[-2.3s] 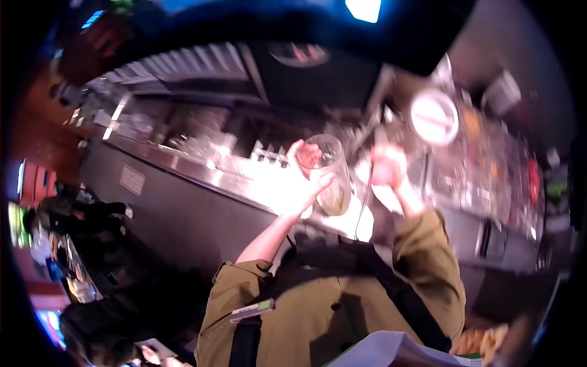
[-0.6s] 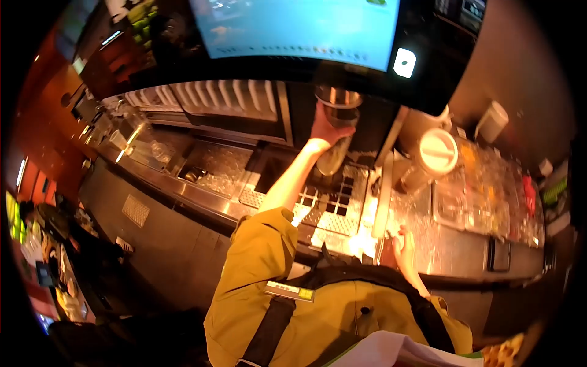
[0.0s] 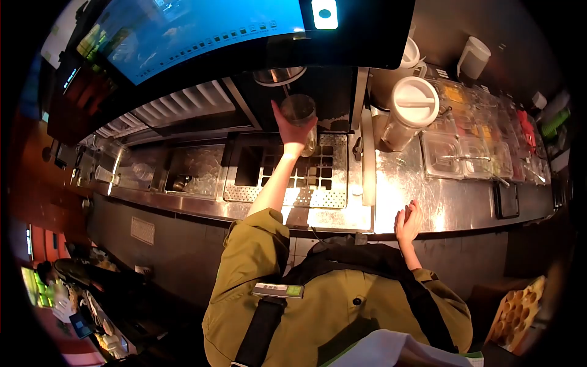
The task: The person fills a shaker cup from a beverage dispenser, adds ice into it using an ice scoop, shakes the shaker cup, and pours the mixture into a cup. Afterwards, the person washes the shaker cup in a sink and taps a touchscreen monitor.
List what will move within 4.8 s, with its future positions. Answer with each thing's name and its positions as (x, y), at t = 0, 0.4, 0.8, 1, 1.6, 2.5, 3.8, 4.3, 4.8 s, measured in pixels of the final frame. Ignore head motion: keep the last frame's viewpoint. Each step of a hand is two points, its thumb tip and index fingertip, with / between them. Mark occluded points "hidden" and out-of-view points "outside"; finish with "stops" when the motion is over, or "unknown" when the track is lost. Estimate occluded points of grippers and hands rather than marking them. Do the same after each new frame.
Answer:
left hand: (315, 121)/(272, 101) (314, 120)/(270, 103) (311, 120)/(267, 106) (314, 120)/(268, 106) (315, 132)/(268, 118) (283, 216)/(274, 204) (256, 219)/(253, 208) (262, 218)/(258, 206) (258, 221)/(253, 210)
right hand: (403, 212)/(411, 205) (405, 211)/(411, 205) (405, 211)/(411, 205) (404, 211)/(410, 205) (404, 212)/(410, 206) (167, 122)/(161, 107) (176, 73)/(168, 59) (180, 69)/(183, 53) (186, 62)/(187, 51)

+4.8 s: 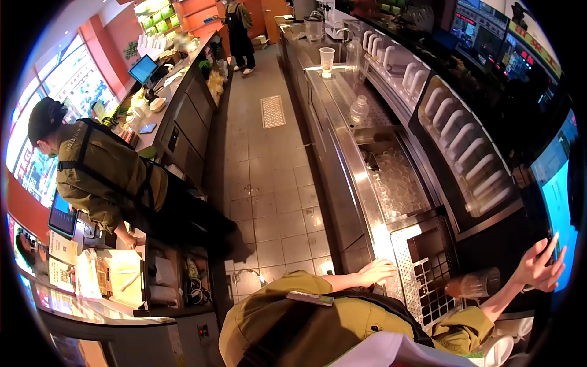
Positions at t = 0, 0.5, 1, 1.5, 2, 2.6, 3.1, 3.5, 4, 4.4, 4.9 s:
clear plastic shaker cup: (474, 284) (474, 284) (474, 284) (474, 284) (474, 284) (474, 284) (474, 284) (480, 283) (452, 257) (400, 184) (353, 113)
right hand: (550, 238)/(556, 235) (549, 245)/(555, 235) (546, 249)/(553, 238) (546, 248)/(553, 237) (545, 248)/(552, 237) (546, 247)/(555, 240) (493, 313)/(497, 306) (487, 296)/(487, 286) (512, 246)/(521, 246) (472, 187)/(480, 182) (386, 172)/(388, 173)

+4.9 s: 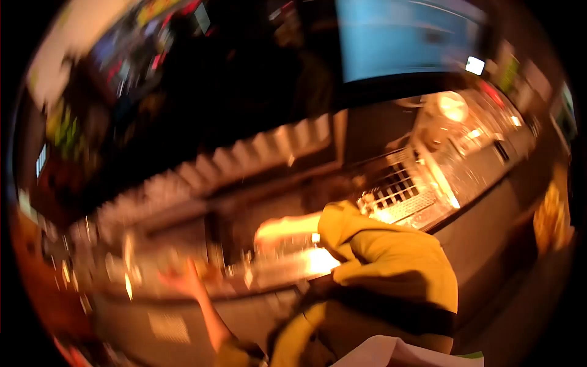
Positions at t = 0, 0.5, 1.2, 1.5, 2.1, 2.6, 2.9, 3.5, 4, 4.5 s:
clear plastic shaker cup: (191, 273) (168, 261) (170, 258) (170, 258) (170, 258) (170, 258) (170, 258) (170, 258) (170, 258) (166, 262)
metal ice scoop: (241, 255) (238, 256) (270, 243) (274, 246) (254, 242) (161, 230) (150, 238) (152, 234) (204, 237) (241, 254)
left hand: (189, 259)/(159, 270) (172, 255)/(144, 265) (159, 249)/(139, 240) (160, 248)/(141, 238) (161, 260)/(143, 240) (160, 260)/(134, 246) (160, 258)/(131, 248) (160, 258)/(130, 248) (162, 256)/(131, 250) (156, 254)/(130, 252)
right hand: (265, 248)/(265, 243) (246, 257)/(249, 253) (283, 227)/(283, 224) (285, 238)/(291, 234) (267, 231)/(269, 235) (167, 212)/(176, 213) (149, 214)/(159, 211) (151, 212)/(160, 208) (212, 224)/(215, 217) (259, 208)/(257, 199)

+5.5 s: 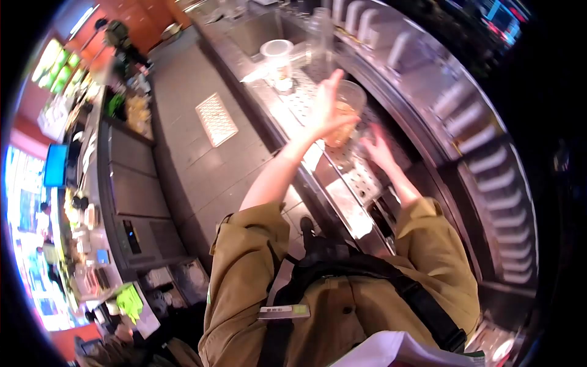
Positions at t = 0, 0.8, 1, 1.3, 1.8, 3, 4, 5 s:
clear plastic shaker cup: (342, 114) (335, 114) (340, 115) (339, 119) (340, 119) (167, 64) (144, 70) (168, 122)
clear domed shaker lid: (365, 142) (349, 81) (359, 82) (355, 86) (355, 86) (238, 165) (237, 127) (246, 186)
left hand: (356, 119)/(337, 71) (359, 120)/(320, 66) (363, 113)/(332, 64) (362, 113)/(333, 68) (313, 112)/(328, 126) (102, 65)/(131, 28) (86, 80)/(124, 37) (98, 125)/(124, 85)
right hand: (366, 137)/(376, 122) (349, 84)/(341, 64) (358, 70)/(358, 57) (345, 81)/(341, 62) (348, 64)/(340, 73) (292, 188)/(282, 113) (301, 189)/(293, 140) (255, 108)/(240, 95)

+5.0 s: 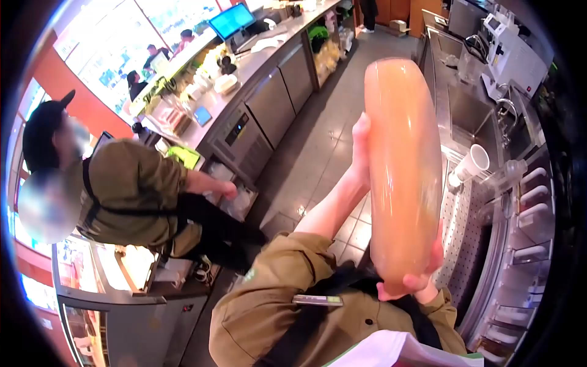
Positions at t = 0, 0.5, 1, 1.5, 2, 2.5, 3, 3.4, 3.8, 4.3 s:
clear plastic shaker cup: (402, 147) (411, 141) (396, 116) (387, 136) (406, 125) (432, 123) (428, 144) (446, 157) (442, 142) (449, 162)
clear domed shaker lid: (404, 257) (423, 234) (412, 201) (406, 237) (421, 218) (444, 195) (434, 227) (450, 211) (440, 207) (464, 164)
left hand: (374, 90)/(410, 85) (383, 95)/(406, 92) (360, 75)/(385, 81) (360, 82)/(386, 81) (377, 79)/(400, 86) (406, 84)/(426, 96) (412, 98)/(426, 107) (435, 121)/(438, 123) (436, 117)/(446, 121) (434, 186)/(447, 148)
right hand: (459, 226)/(451, 190) (415, 261)/(446, 194) (404, 244)/(437, 178) (391, 256)/(425, 217) (402, 243)/(444, 180) (428, 239)/(464, 182) (447, 233)/(461, 185) (420, 252)/(453, 213) (435, 215)/(456, 184) (475, 149)/(464, 152)

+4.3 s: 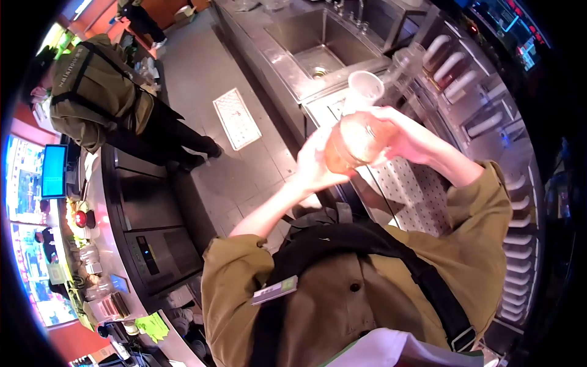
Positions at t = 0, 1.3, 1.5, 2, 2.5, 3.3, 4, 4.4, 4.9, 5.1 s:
clear plastic shaker cup: (347, 147) (330, 104) (331, 100) (327, 88) (325, 81) (330, 76) (325, 74) (323, 73) (323, 74) (334, 82)
clear domed shaker lid: (367, 133) (365, 61) (386, 61) (378, 71) (378, 72) (380, 72) (381, 71) (384, 70) (385, 69) (378, 58)
left hand: (349, 177)/(329, 125) (340, 99)/(338, 60) (342, 96)/(347, 62) (344, 86)/(353, 62) (341, 81)/(355, 61) (349, 80)/(359, 61) (349, 78)/(358, 57) (349, 76)/(359, 56) (352, 76)/(360, 56) (347, 86)/(354, 48)
right hand: (375, 116)/(357, 120) (378, 47)/(370, 45) (397, 49)/(387, 47) (393, 58)/(382, 57) (395, 61)/(386, 58) (398, 60)/(389, 58) (399, 60)/(390, 58) (401, 60)/(392, 58) (403, 60)/(393, 57) (395, 51)/(387, 44)

